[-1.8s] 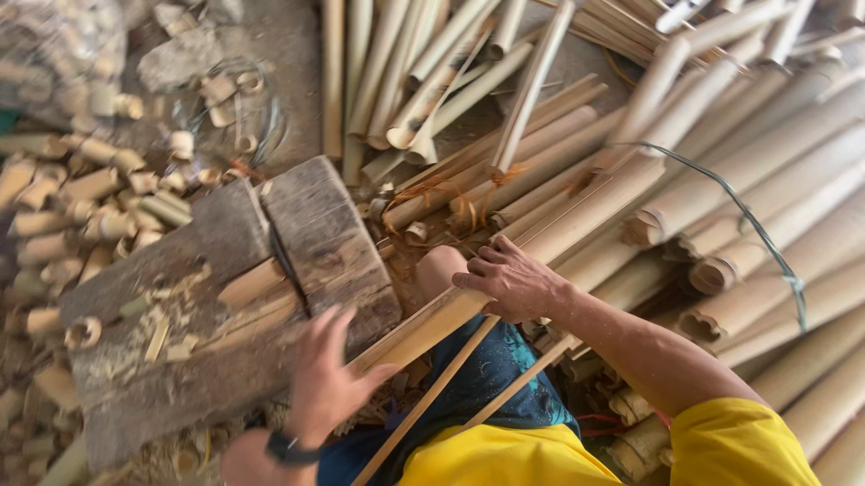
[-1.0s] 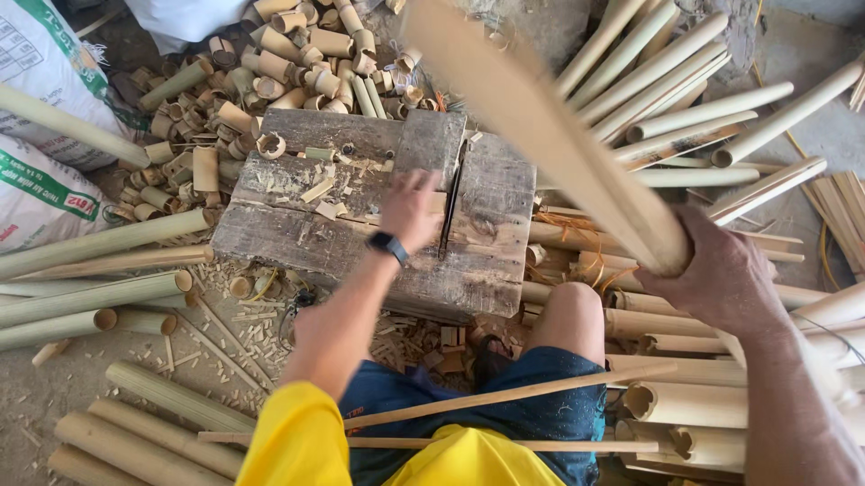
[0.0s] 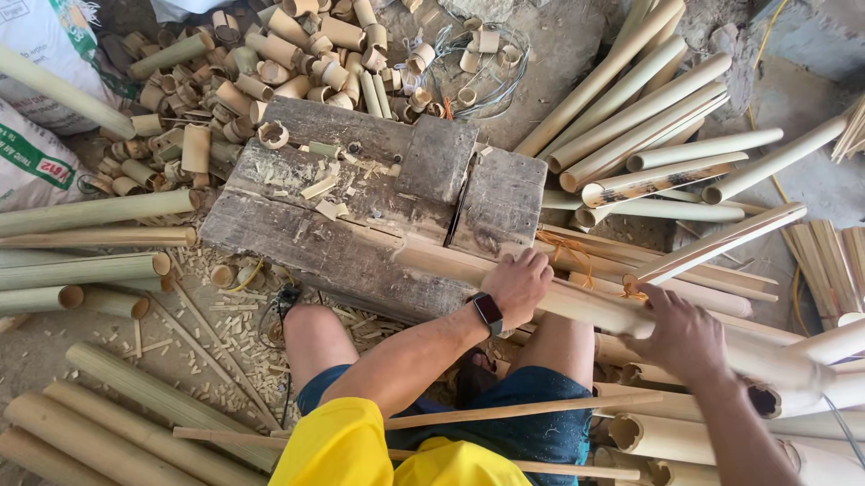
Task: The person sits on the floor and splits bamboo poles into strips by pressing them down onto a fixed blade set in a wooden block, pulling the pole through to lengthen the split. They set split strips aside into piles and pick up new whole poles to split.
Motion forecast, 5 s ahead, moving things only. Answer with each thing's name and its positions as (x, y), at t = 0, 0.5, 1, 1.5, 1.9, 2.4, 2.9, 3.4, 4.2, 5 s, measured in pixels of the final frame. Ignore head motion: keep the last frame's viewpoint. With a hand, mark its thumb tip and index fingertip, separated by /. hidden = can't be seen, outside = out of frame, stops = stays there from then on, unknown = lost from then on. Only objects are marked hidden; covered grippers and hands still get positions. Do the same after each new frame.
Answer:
split bamboo pole: (601, 311) (602, 290) (599, 277) (602, 272) (603, 276) (602, 271) (600, 266) (601, 267) (625, 276) (542, 342)
short thin bamboo measuring stick: (595, 286) (581, 263) (585, 254) (588, 249) (583, 251) (594, 253) (596, 246) (596, 246) hidden (504, 194)
left hand: (533, 290)/(539, 271) (533, 280)/(554, 245) (525, 257)/(543, 228) (543, 273)/(542, 227) (540, 280)/(544, 233) (533, 259)/(532, 229) (548, 272)/(541, 226) (551, 277)/(547, 231) (552, 287)/(546, 233) (372, 323)/(351, 309)
right hand: (625, 338)/(637, 292) (633, 299)/(630, 279) (617, 295)/(643, 276) (617, 300)/(640, 269) (617, 292)/(641, 264) (619, 301)/(639, 270) (615, 302)/(637, 272) (609, 299)/(640, 277) (628, 271)/(648, 285) (547, 227)/(555, 236)

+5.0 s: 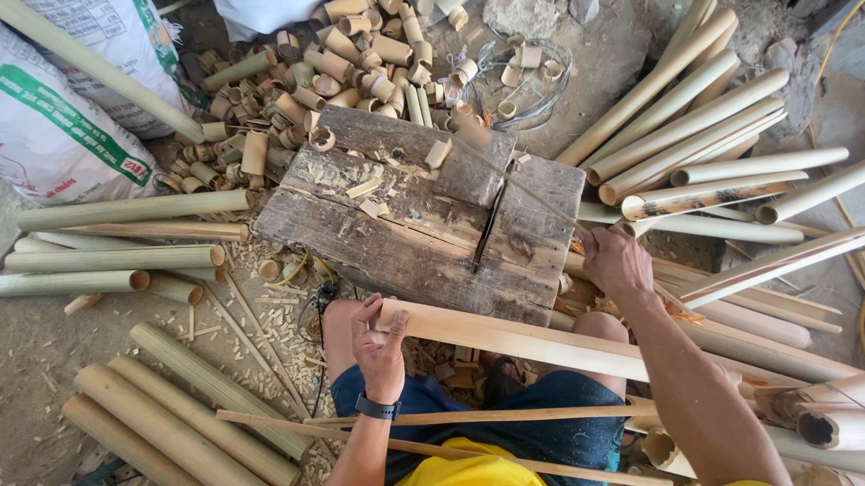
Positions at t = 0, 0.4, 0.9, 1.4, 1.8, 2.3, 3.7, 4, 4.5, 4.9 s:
split bamboo pole: (574, 351) (564, 333) (555, 335) (561, 340) (612, 291) (554, 276) (591, 283) (599, 285) (595, 279) (596, 273)
short thin bamboo measuring stick: (541, 203) (523, 301) (515, 315) (516, 318) (576, 278) hidden (588, 267) (589, 268) hidden hidden
left hand: (405, 319)/(386, 305) (408, 302)/(379, 282) (413, 304)/(389, 290) (404, 304)/(388, 303) (443, 295)/(413, 274) (563, 267)/(556, 256) (464, 252)/(466, 220) (473, 240)/(466, 222) (478, 204)/(460, 218) (479, 196)/(467, 208)
right hand: (584, 236)/(592, 246) (581, 318)/(573, 299) (572, 341)/(567, 320) (527, 371)/(520, 367) (627, 293)/(635, 298) (598, 324)/(597, 285) (604, 314)/(616, 277) (599, 304)/(621, 273) (591, 305)/(628, 279) (595, 302)/(630, 268)

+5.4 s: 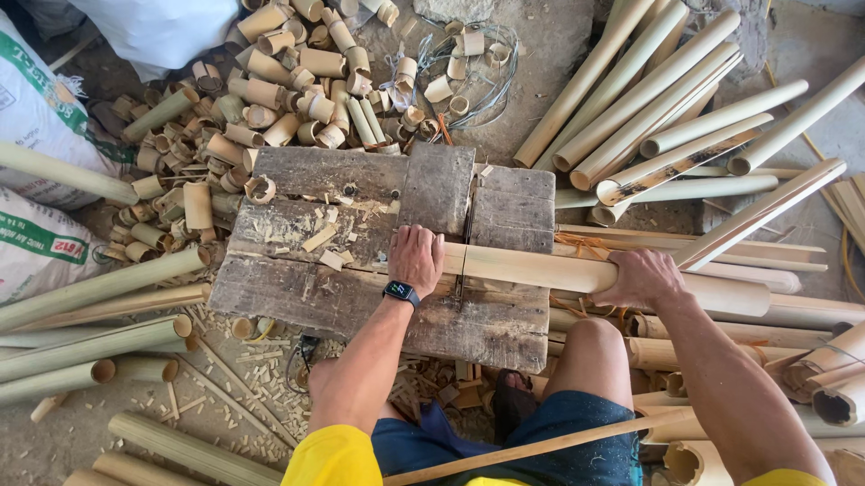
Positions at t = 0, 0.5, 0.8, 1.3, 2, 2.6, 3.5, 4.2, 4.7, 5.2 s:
split bamboo pole: (588, 275) (600, 264) (654, 309) (697, 400) hidden hidden hidden hidden hidden hidden
tan bamboo tube: hidden hidden hidden outside outside outside (700, 450) (705, 405) (639, 296) (636, 285)
short thin bamboo measuring stick: hidden hidden hidden hidden outside outside (690, 453) (655, 373) hidden hidden
short bamboo end piece: hidden (444, 244) (388, 228) hidden hidden hidden hidden hidden hidden hidden
left hand: (442, 234)/(429, 240) (440, 196)/(429, 229) (354, 183)/(350, 221) (486, 401)/(482, 369) (473, 449)/(462, 431) (644, 462)/(624, 438) (541, 434)/(548, 402) (533, 332)/(498, 301) (547, 308)/(547, 270) (564, 298)/(552, 250)
right hand: (592, 301)/(611, 273) (584, 278)/(626, 272) (620, 287)/(648, 315) (716, 361)/(687, 361) outside outside/(759, 473) (721, 480)/(720, 452) (686, 433)/(700, 379) (607, 321)/(606, 272) (608, 305)/(629, 260)

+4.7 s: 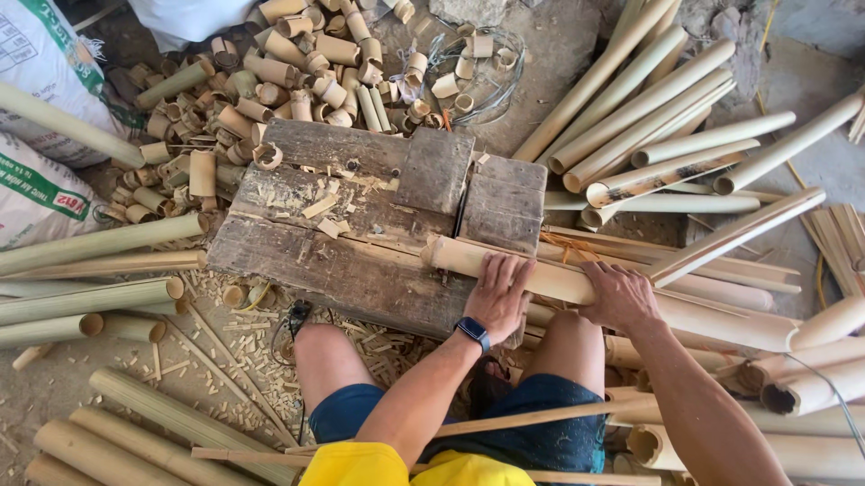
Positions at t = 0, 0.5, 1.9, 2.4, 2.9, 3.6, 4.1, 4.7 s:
tan bamboo tube: (615, 294) (614, 285) (623, 305) (618, 348) (599, 300) (542, 307) (549, 318) (552, 275)
short thin bamboo measuring stick: hidden hidden hidden hidden hidden (487, 285) (515, 302) hidden
bamboo ring offcut: hidden hidden hidden (437, 347) (300, 81) hidden hidden hidden
left hand: (527, 295)/(530, 258) (544, 287)/(536, 241) (462, 317)/(454, 252) (433, 377)/(455, 342) (442, 232)/(328, 73) (416, 276)/(396, 268) (421, 304)/(401, 297) (532, 263)/(530, 250)
right hand: (581, 311)/(584, 266) (584, 297)/(607, 257) (607, 326)/(609, 291) (629, 381)/(611, 344) (605, 344)/(600, 293) (530, 316)/(531, 286) (547, 315)/(532, 305) (586, 321)/(584, 266)

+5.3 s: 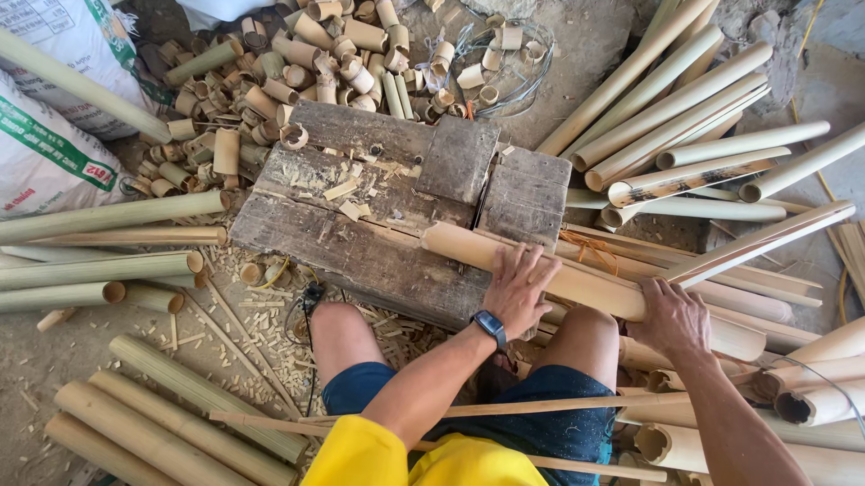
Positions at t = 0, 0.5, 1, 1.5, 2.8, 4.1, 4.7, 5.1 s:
tan bamboo tube: (595, 290) (595, 279) (598, 274) (598, 267) (598, 408) hidden hidden hidden
bamboo tube with jagged end: hidden hidden hidden hidden outside outside outside (598, 382)
short thin bamboo measuring stick: hidden hidden hidden hidden hidden outside (813, 471) (675, 407)
left hand: (549, 312)/(556, 263) (559, 286)/(563, 243) (565, 295)/(570, 246) (565, 283)/(563, 232) (446, 280)/(434, 221) unknown
right hand: (631, 325)/(643, 281) (637, 316)/(646, 278) (635, 310)/(663, 277) (619, 305)/(662, 268) outside/(611, 457) outside outside (688, 434)/(661, 382)

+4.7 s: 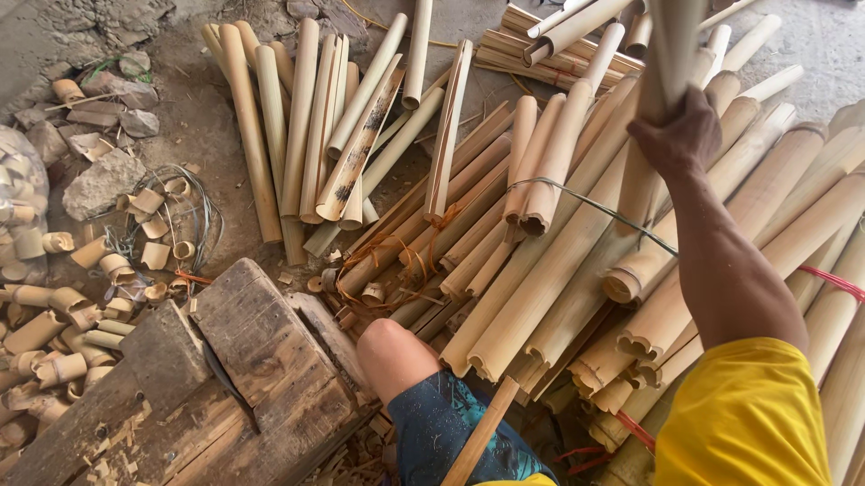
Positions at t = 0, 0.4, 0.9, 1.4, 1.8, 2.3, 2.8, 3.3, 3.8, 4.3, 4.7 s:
bamboo tube with jagged end: (665, 88) (341, 381) (330, 381) (341, 400) (358, 344) (361, 265) (365, 258) (360, 246) (354, 245) (347, 240) (360, 285)
short thin bamboo measuring stick: (535, 233) (434, 304) (300, 401) (312, 415) (341, 328) hidden hidden hidden hidden hidden hidden
left hand: (378, 478)/(363, 452) (228, 480)/(235, 421) (236, 480)/(239, 452) outside/(258, 471) (269, 422)/(286, 406) (333, 312)/(297, 285) (339, 305)/(296, 284) (338, 294)/(296, 271) (337, 295)/(301, 267) (325, 291)/(287, 262) (216, 386)/(244, 381)
right hand: (631, 123)/(673, 91) (434, 325)/(383, 319) (338, 373)/(322, 371) (354, 390)/(340, 379) (390, 345)/(357, 308) (394, 265)/(368, 235) (398, 258)/(375, 224) (392, 262)/(388, 217) (383, 263)/(383, 216) (381, 255)/(375, 217) (406, 272)/(386, 246)

